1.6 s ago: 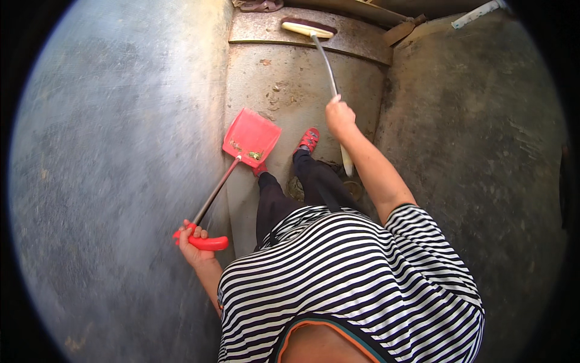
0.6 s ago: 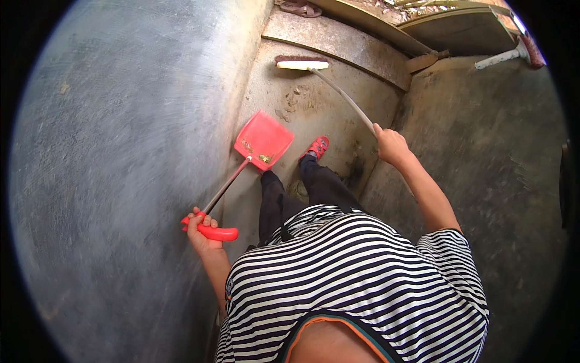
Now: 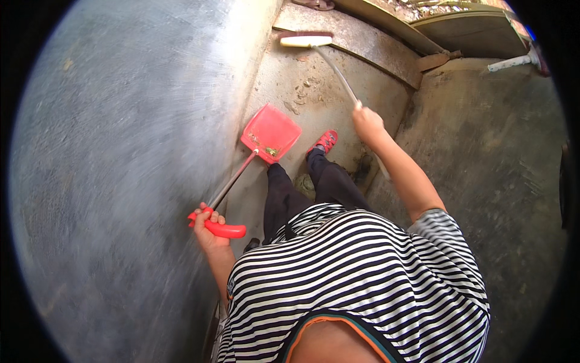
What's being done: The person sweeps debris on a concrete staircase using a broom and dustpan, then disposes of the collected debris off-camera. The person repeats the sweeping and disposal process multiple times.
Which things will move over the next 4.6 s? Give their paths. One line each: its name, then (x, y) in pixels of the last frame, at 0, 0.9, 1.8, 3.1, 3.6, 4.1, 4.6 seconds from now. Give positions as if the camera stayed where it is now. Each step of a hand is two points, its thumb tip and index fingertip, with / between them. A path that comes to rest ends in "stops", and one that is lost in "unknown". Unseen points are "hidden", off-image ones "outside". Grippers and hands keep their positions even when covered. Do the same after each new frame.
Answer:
red long-handled dustpan: (271, 134) (281, 133) (298, 118) (306, 120) (300, 125) (281, 134) (263, 141)
cream broom with metal handle: (336, 71) (374, 102) (398, 120) (423, 144) (407, 130) (369, 107) (361, 105)
left hand: (208, 212)/(199, 211) (213, 206)/(206, 205) (220, 193)/(211, 191) (224, 190)/(216, 187) (222, 196)/(213, 194) (213, 208)/(206, 207) (207, 219)/(199, 218)
right hand: (360, 116)/(362, 108) (397, 157)/(394, 140) (389, 151)/(391, 156) (416, 160)/(421, 167) (413, 172)/(415, 170) (388, 154)/(390, 147) (380, 152)/(383, 144)

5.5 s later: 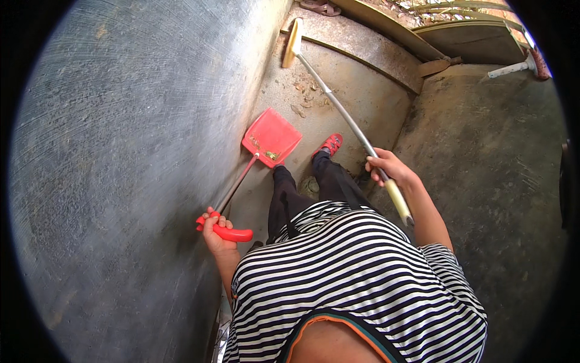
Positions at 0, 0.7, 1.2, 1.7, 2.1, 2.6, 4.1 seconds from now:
red long-handled dustpan: (271, 138) (272, 143) (282, 132) (286, 136) (288, 145) (289, 170) (276, 160)
cream broom with metal handle: (333, 99) (333, 94) (321, 76) (329, 115) (348, 125) (307, 155) (324, 88)
left hand: (215, 216)/(208, 215) (215, 217)/(207, 216) (220, 216)/(211, 214) (223, 218)/(214, 217) (225, 224)/(218, 223) (220, 233)/(219, 229) (219, 233)/(213, 232)
right hand: (369, 160)/(367, 158) (357, 124)/(360, 130) (343, 103)/(344, 107) (354, 157)/(353, 153) (372, 164)/(372, 159) (327, 186)/(326, 180) (348, 111)/(348, 114)

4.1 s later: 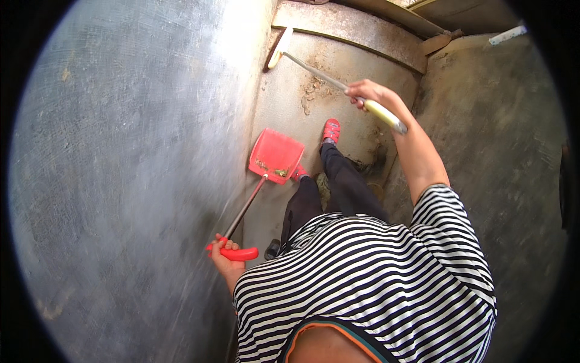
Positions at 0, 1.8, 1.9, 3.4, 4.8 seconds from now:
red long-handled dustpan: (275, 156) (281, 155) (280, 156) (279, 147) (259, 152)
cream broom with metal handle: (316, 72) (348, 119) (348, 121) (366, 132) (360, 161)
left hand: (222, 240)/(215, 240) (221, 229)/(215, 227) (221, 230)/(214, 229) (223, 203)/(216, 200) (213, 173)/(212, 175)
right hand: (346, 93)/(348, 96) (369, 157)/(370, 156) (369, 161)/(369, 160) (392, 190)/(391, 179) (371, 207)/(376, 201)

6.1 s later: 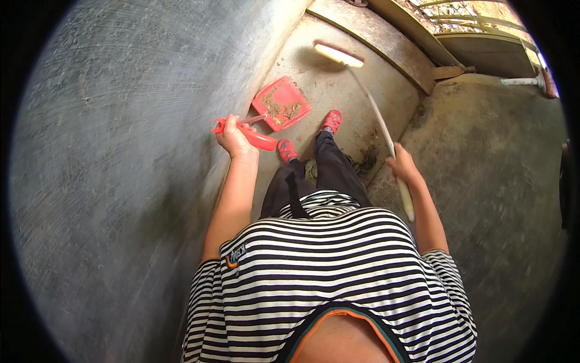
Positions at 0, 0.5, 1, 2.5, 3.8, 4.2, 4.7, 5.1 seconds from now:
red long-handled dustpan: (280, 103) (290, 95) (290, 100) (274, 133) (283, 130) (271, 134) (266, 134) (280, 125)
cream broom with metal handle: (374, 107) (357, 124) (365, 113) (386, 169) (375, 165) (321, 166) (355, 168) (317, 156)
left hand: (234, 115)/(233, 117) (232, 111)/(231, 114) (232, 143)/(230, 141) (226, 166)/(224, 160) (224, 165)/(224, 161) (223, 166)/(221, 162) (230, 178)/(226, 172) (229, 159)/(225, 156)
right hand: (390, 160)/(392, 151) (393, 172)/(391, 158) (388, 158)/(389, 150) (378, 213)/(382, 212) (365, 194)/(368, 194) (347, 214)/(346, 211) (356, 210)/(360, 208) (350, 203)/(351, 201)

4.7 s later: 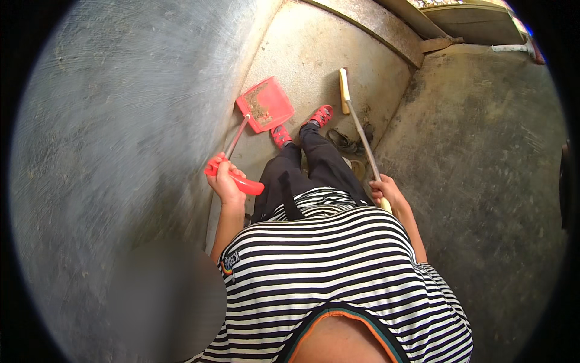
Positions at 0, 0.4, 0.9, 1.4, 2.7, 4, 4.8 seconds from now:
red long-handled dustpan: (265, 105) (281, 93) (300, 72) (279, 112) (226, 209) (354, 60) outside
cream broom with metal handle: (364, 139) (324, 127) (366, 101) (374, 88) (270, 187) (412, 40) (419, 33)
left hand: (228, 160)/(222, 154) (225, 137)/(220, 134) (244, 136)/(237, 132) (229, 200)/(223, 199) (211, 279)/(210, 276) (265, 123)/(260, 122) outside
right hand: (371, 185)/(375, 182) (367, 175)/(367, 173) (405, 143)/(403, 140) (405, 136)/(403, 130) (306, 203)/(308, 197) (433, 88)/(433, 81) (451, 72)/(445, 65)

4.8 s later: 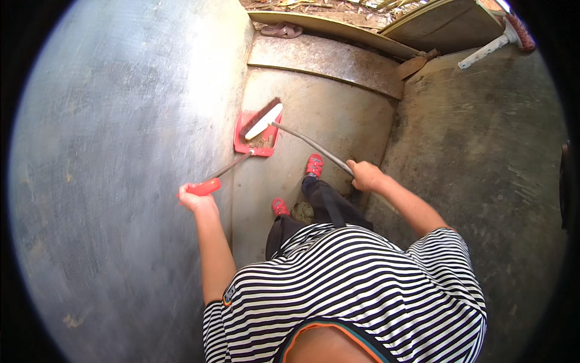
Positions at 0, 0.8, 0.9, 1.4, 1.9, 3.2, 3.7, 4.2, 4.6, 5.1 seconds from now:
red long-handled dustpan: (256, 136) (273, 141) (280, 147) (469, 73) (454, 15) hidden hidden hidden hidden hidden
cream broom with metal handle: (313, 143) (376, 159) (388, 171) (393, 183) (389, 184) (369, 188) (364, 201) (360, 202) (360, 198) (364, 197)
left hand: (188, 182)/(190, 187) (194, 184)/(192, 187) (190, 188)/(183, 190) (74, 268)/(64, 261) unknown
right hand: (356, 177)/(352, 166) (386, 215)/(390, 205) (390, 220)/(394, 212) (389, 230)/(393, 223) (378, 233)/(384, 229) (355, 234)/(358, 233) (355, 242)/(359, 240) (351, 245)/(355, 242) stops

